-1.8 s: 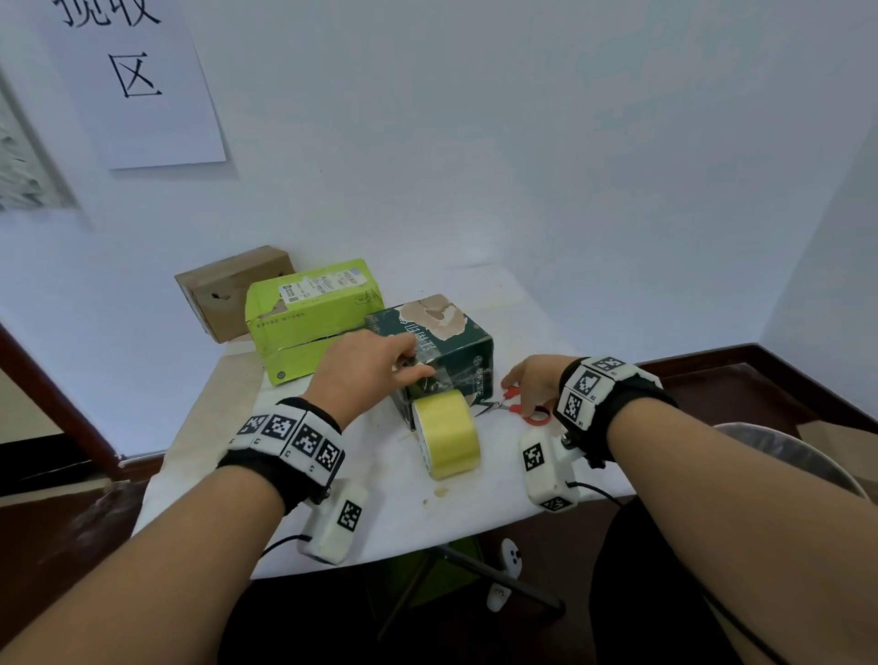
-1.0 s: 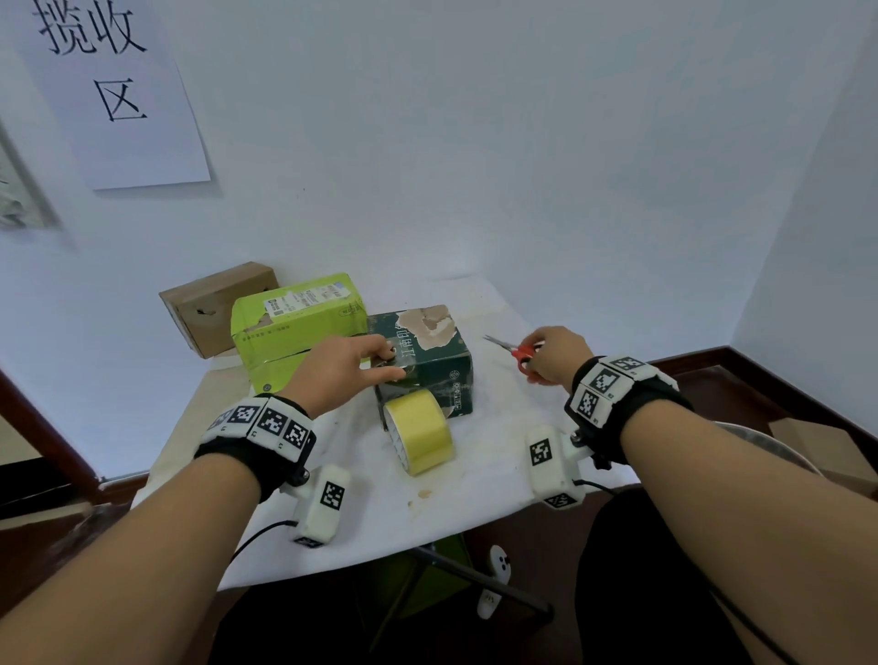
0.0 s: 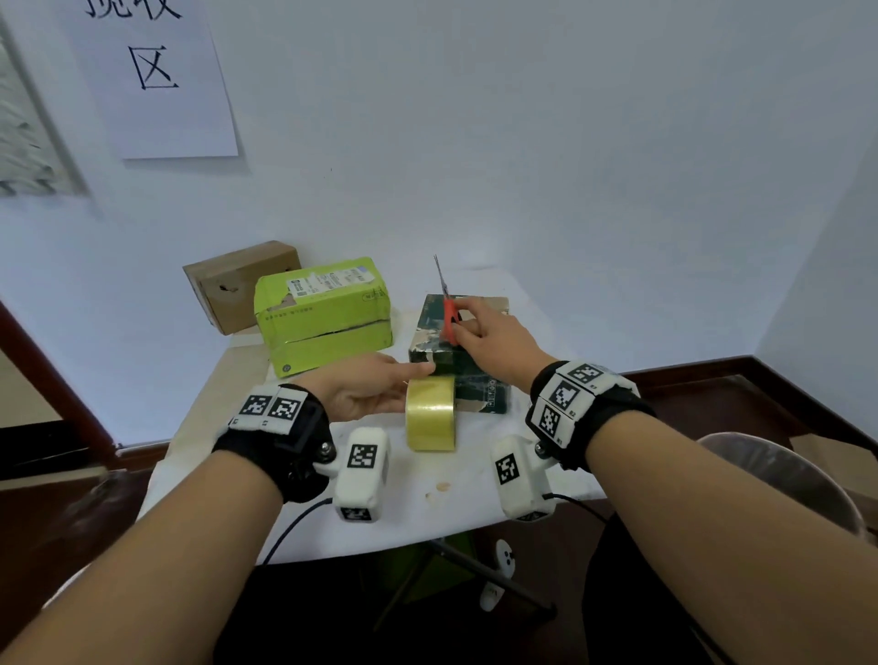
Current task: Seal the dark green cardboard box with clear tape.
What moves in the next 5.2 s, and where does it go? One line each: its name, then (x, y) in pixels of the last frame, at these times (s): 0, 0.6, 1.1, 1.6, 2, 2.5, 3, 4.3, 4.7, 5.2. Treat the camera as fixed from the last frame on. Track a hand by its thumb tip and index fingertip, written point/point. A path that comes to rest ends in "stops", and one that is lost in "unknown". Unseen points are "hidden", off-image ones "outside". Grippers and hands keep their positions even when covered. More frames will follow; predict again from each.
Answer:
yellowish roll of clear tape: (431, 413) (426, 425) (429, 427) (428, 428) (435, 431) (431, 431) (429, 426) (417, 442) (413, 450) (408, 455)
red-handled scissors: (449, 307) (438, 319) (437, 321) (449, 308) (478, 348) (478, 376) (479, 373) (466, 391) (473, 390) (453, 386)
left hand: (433, 368)/(430, 381) (431, 379)/(438, 387) (429, 378)/(432, 394) (434, 389)/(437, 400) (434, 382)/(442, 391) (435, 384)/(439, 390) (435, 384)/(441, 388) (425, 395)/(430, 400) (422, 401)/(426, 404) (420, 403)/(426, 408)
right hand: (448, 323)/(445, 307) (439, 334)/(440, 317) (440, 336)/(440, 317) (451, 324)/(445, 313) (459, 360)/(478, 357) (472, 393)/(482, 398) (484, 391)/(487, 392) (461, 409)/(488, 415) (465, 409)/(482, 419) (439, 401)/(457, 414)

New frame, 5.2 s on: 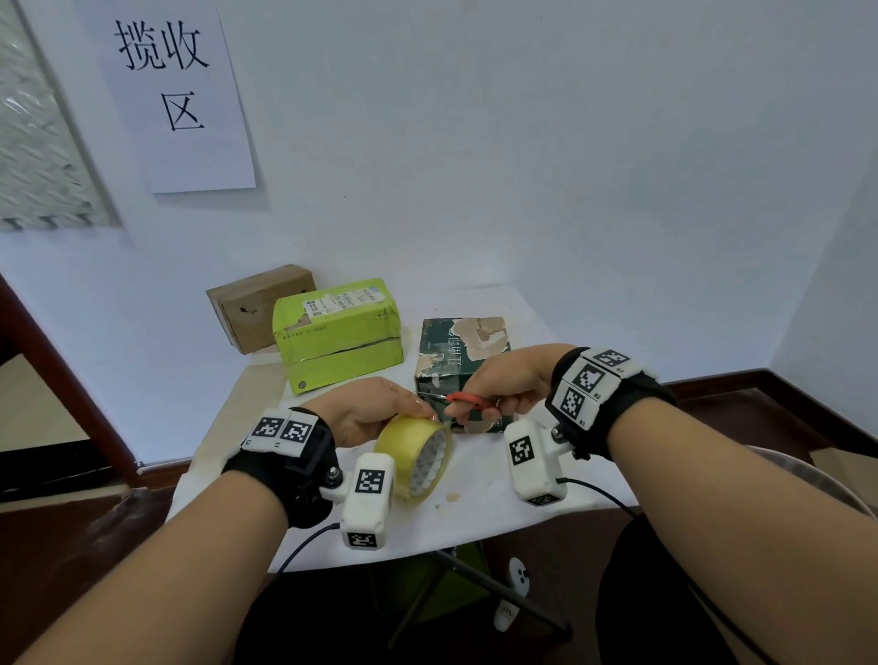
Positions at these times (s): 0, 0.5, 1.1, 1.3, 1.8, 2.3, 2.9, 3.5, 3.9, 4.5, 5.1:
dark green cardboard box: (462, 365) (462, 365) (462, 365) (462, 365) (462, 365) (477, 367) (477, 371) (477, 367) (467, 318) (470, 334) (469, 343)
yellowish roll of clear tape: (414, 457) (395, 451) (383, 431) (382, 430) (390, 392) stops
red-handled scissors: (460, 399) (467, 407) (561, 414) (553, 408) (549, 407) (544, 401) stops
left hand: (429, 416)/(434, 420) (412, 413)/(415, 418) (373, 399)/(376, 410) (378, 399)/(383, 413) (413, 351)/(408, 354) (476, 370)/(469, 373) (480, 387)/(471, 364) (483, 365)/(486, 340) (439, 299)/(442, 298) (455, 302)/(424, 254) (452, 336)/(426, 275)
right hand: (446, 414)/(463, 426) (460, 426)/(476, 439) (554, 429)/(582, 432) (558, 419)/(564, 427) (556, 392)/(566, 397) (507, 342)/(516, 328) (508, 344)/(519, 331) (508, 334)/(518, 326) (501, 285)/(510, 291) (495, 322)/(498, 297) (488, 302)/(488, 294)

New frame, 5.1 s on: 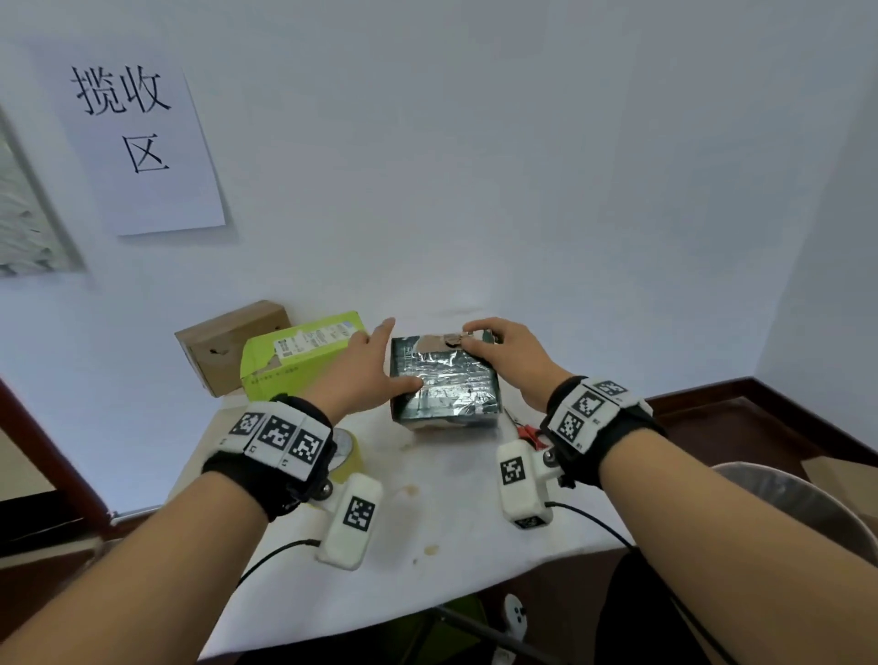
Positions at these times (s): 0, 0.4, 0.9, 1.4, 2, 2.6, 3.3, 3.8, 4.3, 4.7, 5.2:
red-handled scissors: (524, 431) (524, 431) (526, 434) (542, 360) (510, 316) (493, 327) (495, 329) (498, 329) (531, 318) (495, 318) hidden
left hand: (424, 377)/(396, 314) (462, 404)/(444, 321) (459, 401)/(445, 320) (456, 412)/(443, 318) (461, 404)/(448, 318) (460, 407)/(447, 320) (460, 407)/(449, 320) (460, 410)/(450, 322) (451, 418)/(445, 326) (442, 355)/(448, 322) (456, 334)/(455, 334)
right hand: (460, 339)/(460, 329) (518, 340)/(509, 336) (528, 442)/(551, 429) (548, 360)/(552, 348) (520, 302)/(519, 293) (505, 315)/(505, 316) (506, 319)/(505, 315) (508, 321)/(505, 322) (549, 307)/(554, 291) (473, 322)/(470, 347) (467, 325)/(464, 344)

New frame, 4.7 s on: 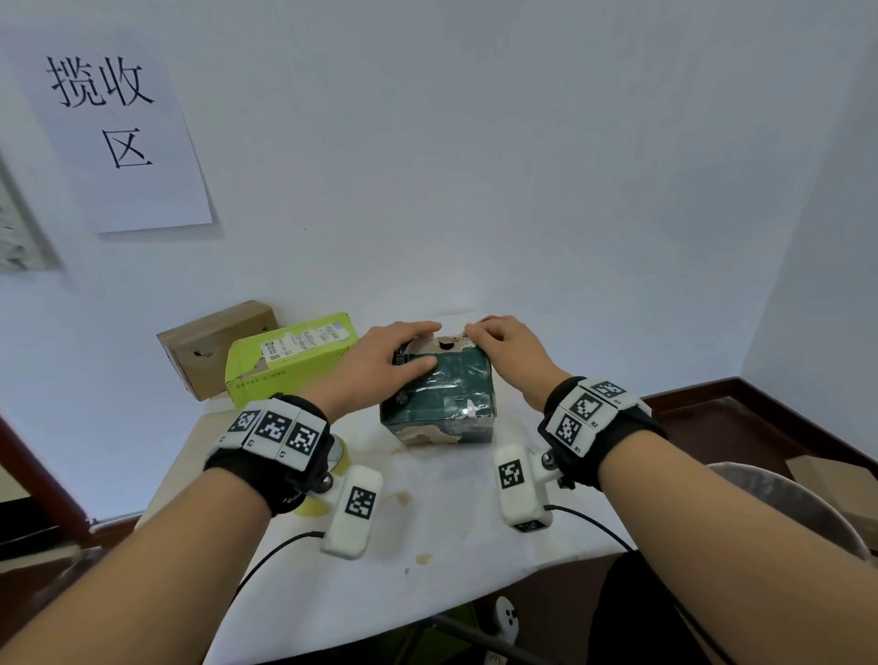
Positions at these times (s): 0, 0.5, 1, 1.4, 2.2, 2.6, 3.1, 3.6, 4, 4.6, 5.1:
dark green cardboard box: (440, 389) (445, 393) (448, 393) (450, 392) (453, 391) (450, 391) (446, 389) (442, 395) (439, 409) (432, 382) (462, 399)
red-handled scissors: (488, 319) hidden hidden hidden hidden hidden hidden (507, 339) (487, 371) (499, 369) (493, 327)
left hand: (434, 358)/(440, 324) (449, 336)/(448, 337) (446, 334)/(448, 334) (448, 334)/(448, 336) (444, 352)/(448, 349) (434, 353)/(443, 338) (452, 370)/(439, 326) (440, 382)/(437, 331) (423, 413)/(434, 394) (404, 376)/(400, 357) (413, 370)/(427, 359)
right hand: (466, 324)/(463, 349) (460, 327)/(457, 346) (465, 327)/(462, 346) (464, 325)/(461, 346) (465, 324)/(462, 345) (466, 324)/(463, 346) (465, 322)/(463, 343) (469, 328)/(464, 348) (478, 378)/(472, 352) (495, 368)/(492, 354) (475, 346)/(484, 316)

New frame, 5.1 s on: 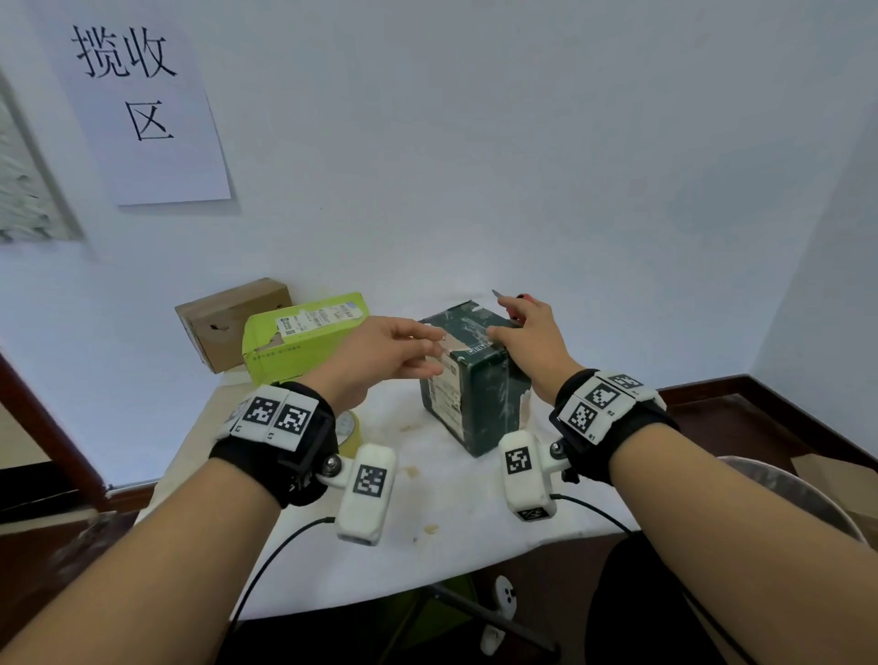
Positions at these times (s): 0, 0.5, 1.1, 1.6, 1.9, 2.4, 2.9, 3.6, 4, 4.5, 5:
yellowish roll of clear tape: (343, 436) (343, 436) (343, 436) (343, 436) (322, 446) (347, 293) (406, 266) (468, 330) (491, 370) (495, 453) (492, 452)
red-handled scissors: (513, 302) (524, 314) (528, 409) (532, 418) stops
left hand: (428, 347)/(442, 337) (422, 349)/(430, 324) (430, 355)/(426, 335) (370, 380)/(327, 414) (346, 446)/(318, 433) (384, 327)/(367, 331) (421, 294)/(429, 284) (447, 272)/(441, 262) (455, 305)/(453, 311) (459, 365)/(460, 372) (457, 355)/(452, 362)
right hand: (489, 327)/(499, 298) (508, 315)/(517, 303) (532, 404)/(531, 400) (540, 350)/(522, 331) (512, 304)/(490, 281) (417, 238)/(405, 240) (432, 241)/(429, 240) (450, 256)/(444, 261) (459, 291)/(475, 261) (450, 371)/(460, 386) (444, 378)/(469, 405)

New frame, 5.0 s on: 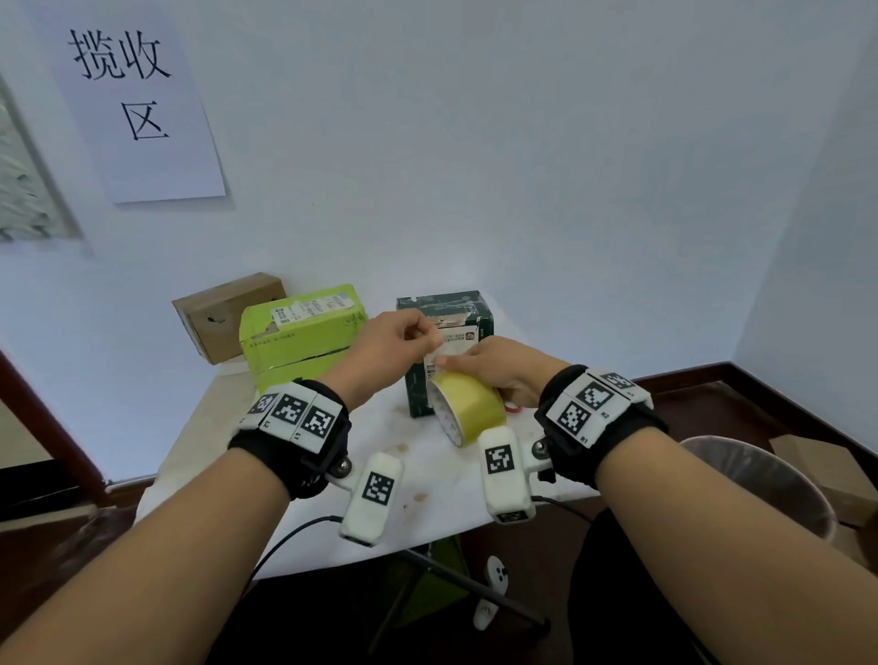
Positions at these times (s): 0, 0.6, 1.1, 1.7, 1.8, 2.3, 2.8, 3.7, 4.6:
dark green cardboard box: (444, 347) (446, 348) (450, 353) (440, 358) (440, 359) (441, 360) (436, 359) stops
yellowish roll of clear tape: (465, 404) (486, 400) (500, 353) (503, 363) (511, 373) (502, 350) (486, 363) stops
left hand: (441, 335)/(436, 341) (418, 303)/(408, 277) (457, 351)/(425, 304) (422, 312)/(431, 318) (419, 314)/(431, 318) (418, 317)/(434, 317) (433, 324)/(429, 333) (430, 323)/(429, 325) (415, 318)/(411, 312)
right hand: (429, 356)/(453, 382) (468, 351)/(470, 359) (485, 302)/(487, 315) (479, 322)/(480, 332) (483, 330)/(489, 343) (479, 301)/(483, 316) (475, 313)/(474, 325) stops

